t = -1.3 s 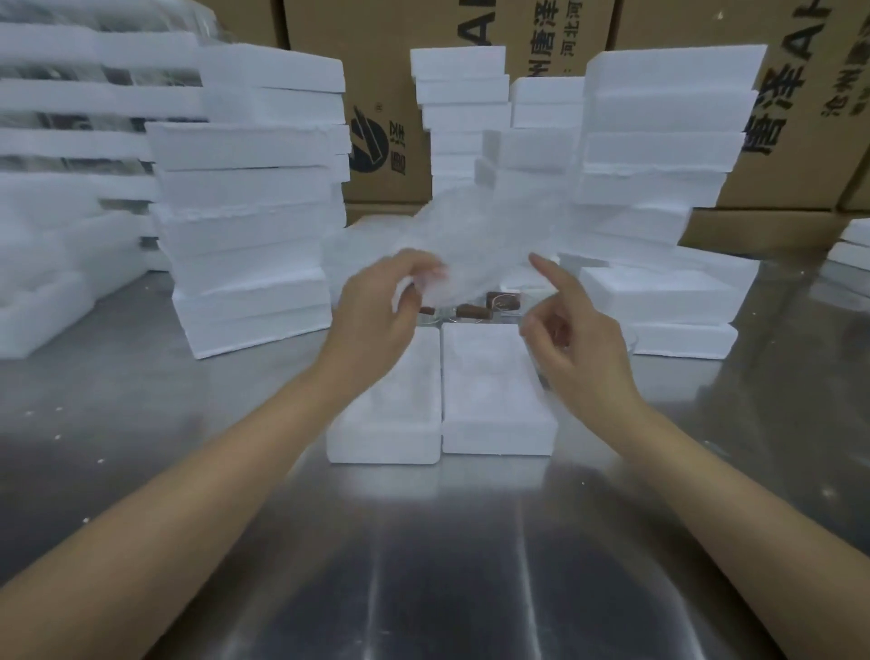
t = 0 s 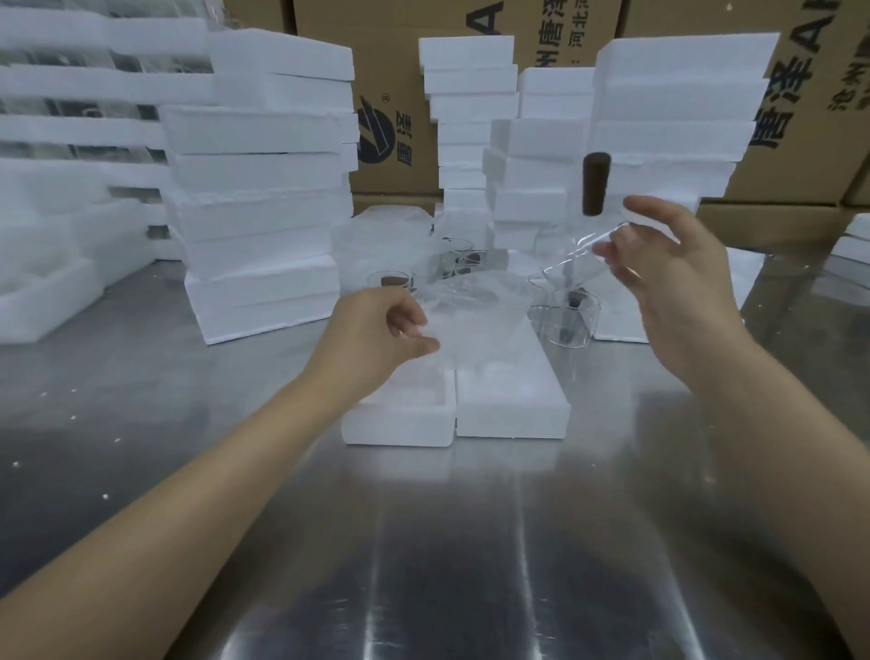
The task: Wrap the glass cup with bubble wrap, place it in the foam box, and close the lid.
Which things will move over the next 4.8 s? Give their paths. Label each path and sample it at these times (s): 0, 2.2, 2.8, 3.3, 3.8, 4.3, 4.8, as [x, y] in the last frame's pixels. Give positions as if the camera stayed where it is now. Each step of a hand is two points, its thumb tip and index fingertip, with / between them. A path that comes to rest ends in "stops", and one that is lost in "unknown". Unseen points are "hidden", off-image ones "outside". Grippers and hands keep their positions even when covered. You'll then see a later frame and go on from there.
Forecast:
bubble wrap sheet: [469, 313] [521, 309] [470, 255] [518, 272] [495, 261] [455, 254] [474, 256]
glass cup with wooden handle: [587, 248] hidden [413, 268] [459, 287] [447, 290] [417, 277] [430, 276]
left hand: [437, 338]/[422, 332] [462, 276]/[466, 266] [443, 260]/[414, 262] [494, 297]/[462, 289] [462, 269]/[473, 271] [458, 279]/[434, 273] [473, 288]/[416, 259]

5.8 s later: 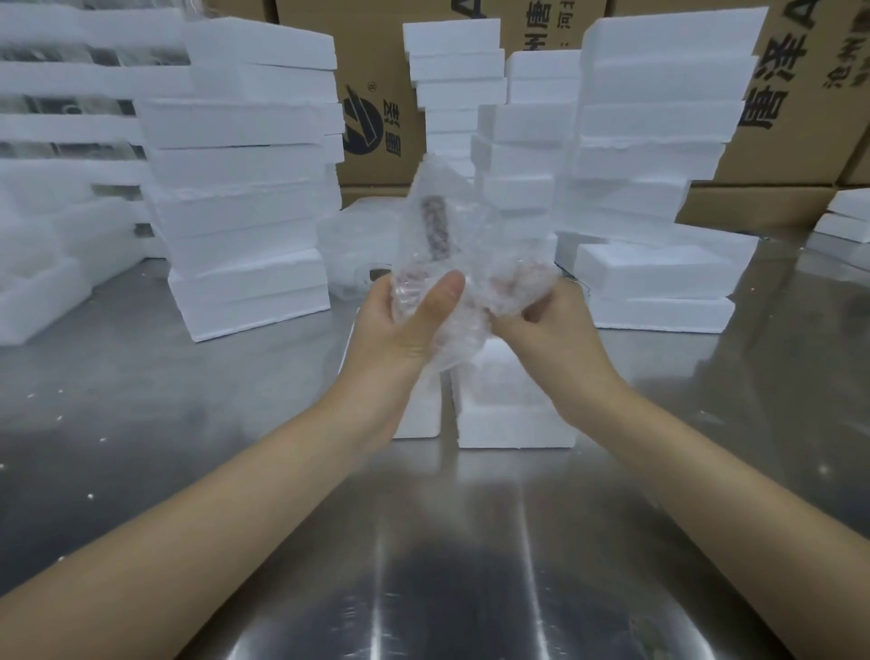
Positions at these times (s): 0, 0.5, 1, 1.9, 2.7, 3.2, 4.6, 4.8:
bubble wrap sheet: [462, 265] [499, 273] [472, 279] [445, 322] [440, 299] [436, 295] [450, 327] [457, 311]
glass cup with wooden handle: [438, 283] [485, 300] [466, 297] [445, 320] [440, 302] [436, 299] [450, 327] [457, 311]
left hand: [464, 278]/[449, 273] [524, 340]/[483, 284] [463, 293]/[478, 271] [430, 246]/[430, 240] [431, 288]/[462, 284] [424, 282]/[448, 284] [421, 294]/[461, 236] [424, 267]/[425, 251]
right hand: [471, 299]/[467, 289] [467, 312]/[463, 281] [486, 278]/[434, 267] [428, 336]/[462, 241] [428, 352]/[451, 271] [450, 329]/[458, 260] [466, 297]/[431, 293] [473, 291]/[464, 280]

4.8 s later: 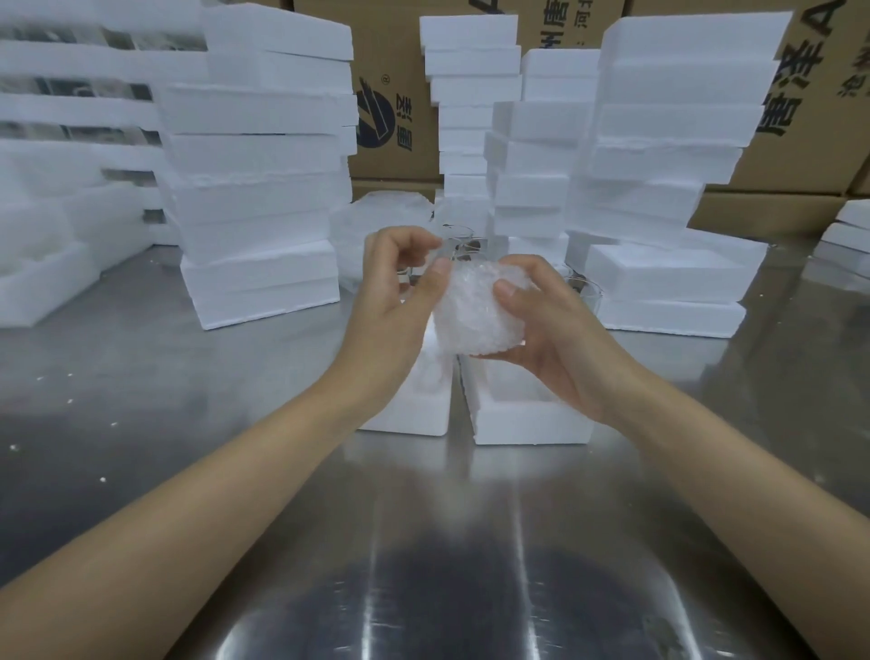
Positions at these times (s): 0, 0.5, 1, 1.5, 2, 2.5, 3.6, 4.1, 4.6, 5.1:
bubble wrap sheet: [476, 306] [467, 266] [474, 290] [483, 294] [491, 320] [479, 320] [464, 323] [447, 316] [442, 323] [438, 328]
glass cup with wooden handle: [476, 306] [466, 268] [470, 292] [475, 303] [486, 327] [475, 326] [462, 325] [444, 319] [441, 325] [439, 330]
white foam box tray: [412, 385] [412, 385] [412, 385] [412, 385] [412, 385] [412, 385] [412, 385] [412, 385] [399, 369] [426, 364]
white foam box lid: [523, 395] [523, 395] [523, 395] [523, 395] [523, 395] [523, 395] [523, 395] [523, 395] [538, 359] [556, 391]
left hand: [445, 261]/[447, 245] [437, 245]/[433, 272] [446, 258]/[433, 304] [488, 309]/[460, 321] [481, 313]/[485, 259] [481, 283]/[475, 233] [486, 297]/[466, 178] [431, 297]/[431, 220] [425, 325]/[419, 254] [442, 325]/[443, 279]
right hand: [494, 286]/[483, 275] [532, 241]/[527, 210] [492, 294]/[464, 268] [489, 323]/[461, 272] [475, 313]/[473, 293] [483, 301]/[463, 285] [490, 279]/[472, 275] [460, 378]/[435, 374] [441, 380]/[434, 379] [490, 358]/[473, 343]

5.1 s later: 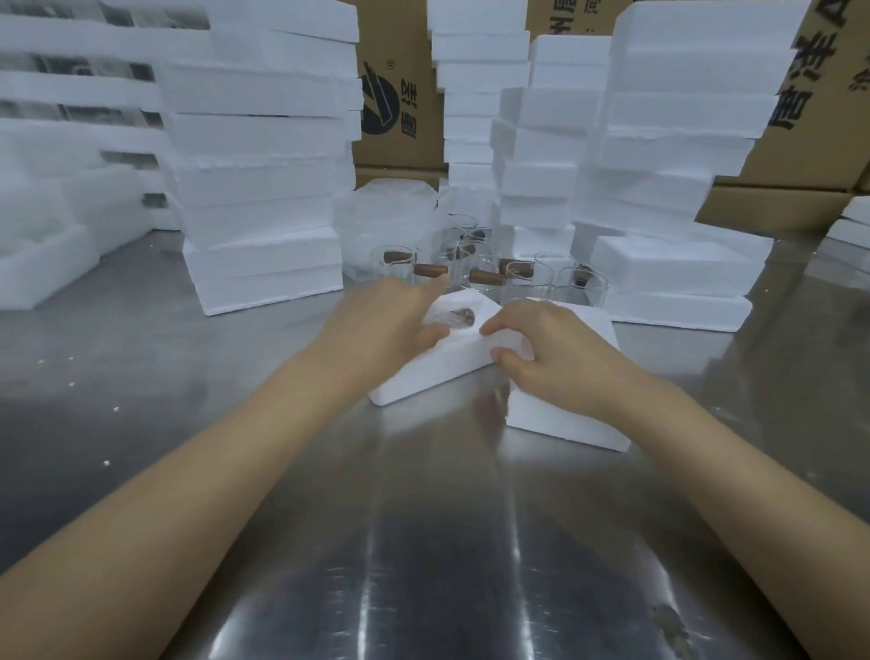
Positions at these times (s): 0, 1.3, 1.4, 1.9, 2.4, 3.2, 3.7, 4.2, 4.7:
bubble wrap sheet: [446, 316] [415, 314] [416, 314] [424, 314] [421, 310] [421, 310] hidden hidden hidden
glass cup with wooden handle: [446, 318] [426, 315] [426, 315] [426, 315] [426, 315] [426, 315] hidden hidden hidden
white foam box lid: [564, 381] [583, 394] [583, 394] [583, 394] [583, 394] [522, 225] [452, 287] [437, 300] [437, 302]
left hand: [448, 314]/[450, 267] [378, 262]/[376, 296] [387, 280]/[382, 296] [393, 310]/[395, 296] [402, 269]/[398, 302] [372, 190]/[423, 227] [399, 265]/[383, 291] [379, 271]/[389, 291] [379, 273]/[388, 289]
right hand: [496, 347]/[479, 332] [507, 343]/[484, 342] [509, 344]/[484, 342] [510, 343]/[484, 341] [505, 395]/[565, 379] [630, 200]/[584, 210] [540, 284]/[511, 282] [530, 289]/[504, 277] [498, 340]/[509, 285]

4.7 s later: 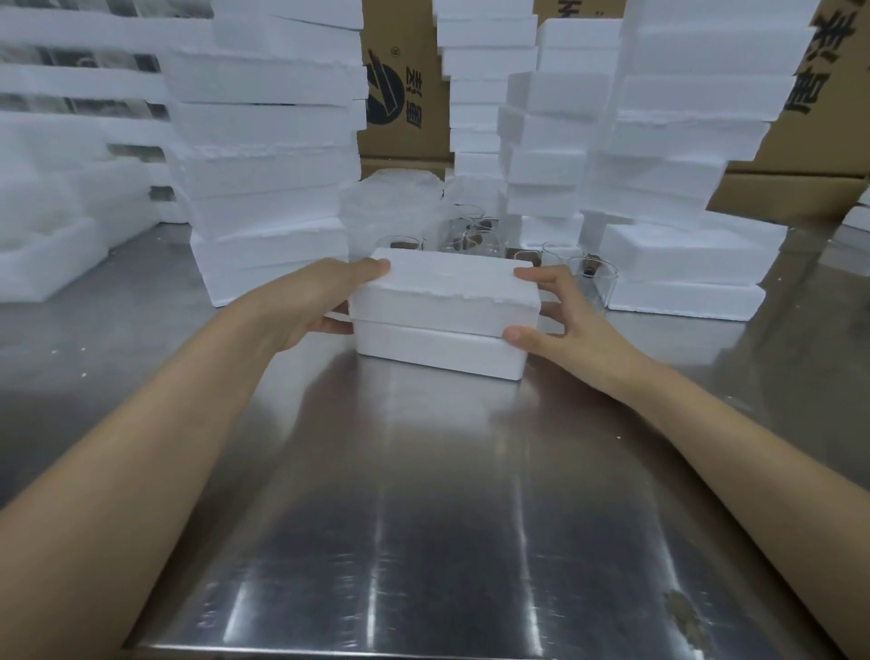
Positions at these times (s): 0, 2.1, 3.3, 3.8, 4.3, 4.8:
white foam box tray: [440, 343] [277, 317] stops
white foam box lid: [444, 291] [276, 269] [264, 265] stops
white foam box half: [682, 254] [682, 254] [682, 254] [692, 250] [674, 220] [496, 322]
left hand: [385, 262]/[394, 279] [185, 255]/[184, 258] [410, 304]/[405, 326] [412, 314]/[412, 326] [416, 310]/[418, 305] [403, 269]/[423, 267]
right hand: [506, 329]/[517, 273] [340, 304]/[340, 248] [655, 283]/[671, 227] [634, 278]/[642, 237] [599, 233]/[617, 191] [444, 322]/[434, 294]

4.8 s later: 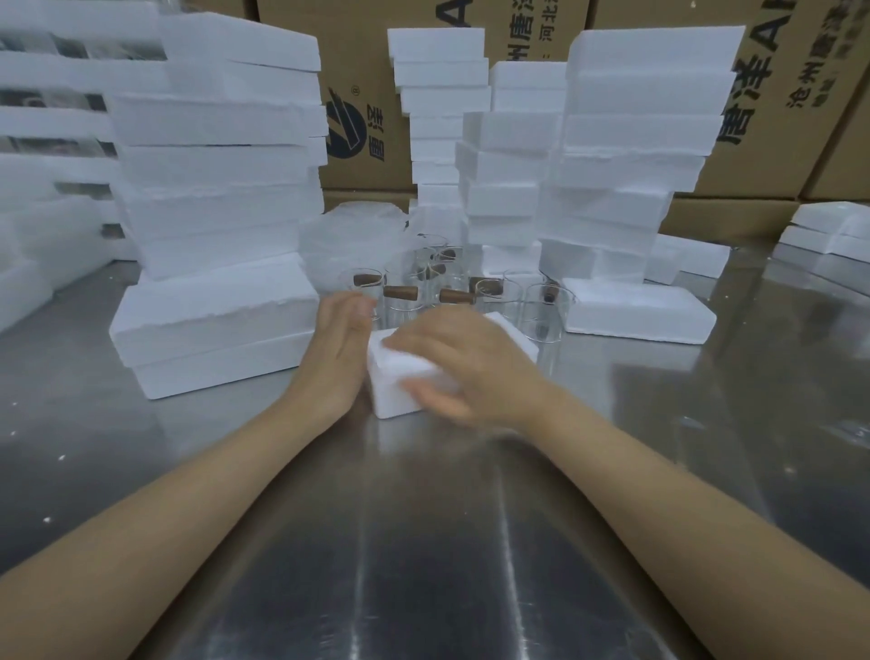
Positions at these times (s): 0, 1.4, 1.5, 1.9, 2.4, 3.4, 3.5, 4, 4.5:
white foam box half: [449, 361] [461, 352] [459, 338] [459, 338] [459, 338] [461, 354] [459, 353] [480, 345] [498, 347]
white foam box half: [636, 310] [483, 248] [443, 299] [480, 425] [481, 419] [446, 441] [435, 444] [439, 420] [419, 382]
glass cup with wooden handle: [545, 312] [545, 312] [545, 312] [545, 312] [553, 319] [513, 285] [507, 279] [527, 253] [506, 266]
left hand: [361, 306]/[383, 301] [409, 332]/[404, 343] [356, 298]/[381, 316] [388, 319]/[411, 323] [417, 380]/[437, 358] [389, 408]/[421, 311] [397, 394]/[418, 307] [416, 325]/[378, 338] [368, 258]/[373, 260]
right hand: [403, 358]/[393, 331] [469, 264]/[459, 239] [433, 325]/[417, 302] [416, 435]/[410, 432] [590, 333]/[573, 304] [534, 307]/[527, 302] [525, 312]/[521, 304] [520, 298]/[539, 287] [495, 309]/[516, 294]

